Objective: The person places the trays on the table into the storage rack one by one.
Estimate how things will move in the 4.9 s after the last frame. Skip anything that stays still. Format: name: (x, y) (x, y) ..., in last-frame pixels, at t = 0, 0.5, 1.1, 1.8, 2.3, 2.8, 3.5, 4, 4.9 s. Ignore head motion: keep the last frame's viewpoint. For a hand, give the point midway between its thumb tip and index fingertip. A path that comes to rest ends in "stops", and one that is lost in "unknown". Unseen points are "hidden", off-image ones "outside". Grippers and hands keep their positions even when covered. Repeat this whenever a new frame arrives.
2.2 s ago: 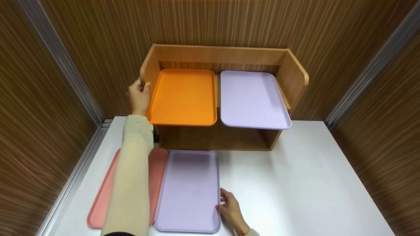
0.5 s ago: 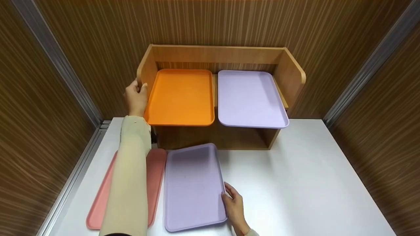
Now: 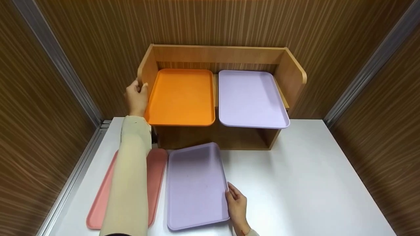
lavender plastic tray: (196, 185) (203, 181) (217, 173) (235, 157) (239, 145) (240, 143) stops
left hand: (150, 81) (150, 80) (150, 80) (150, 81) (150, 80) (150, 80) (150, 80) (150, 81) (146, 94)
right hand: (231, 184) (238, 183) (251, 177) (267, 161) (269, 150) (269, 144) (272, 147) (276, 147) (295, 121)

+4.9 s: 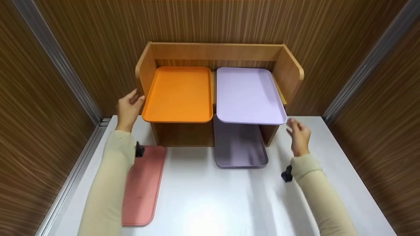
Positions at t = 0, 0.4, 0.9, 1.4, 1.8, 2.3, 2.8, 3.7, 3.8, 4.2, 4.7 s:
pink plastic tray: (129, 184) (129, 184) (129, 184) (129, 184) (129, 184) (130, 184) (130, 184) (139, 181) (141, 180) (147, 180) (159, 175)
left hand: (144, 92) (127, 127) (104, 163) (100, 178) (105, 182) (104, 185) (103, 185) (112, 177) (114, 176) (120, 174) (132, 170)
right hand: (293, 118) (303, 94) (301, 79) (298, 76) (299, 75) (298, 76) stops

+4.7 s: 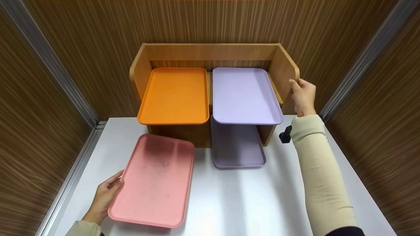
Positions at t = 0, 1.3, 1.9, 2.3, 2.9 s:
pink plastic tray: (156, 178) (184, 147) (185, 138) stops
left hand: (129, 173) (162, 146) (164, 134) (163, 133) (165, 141)

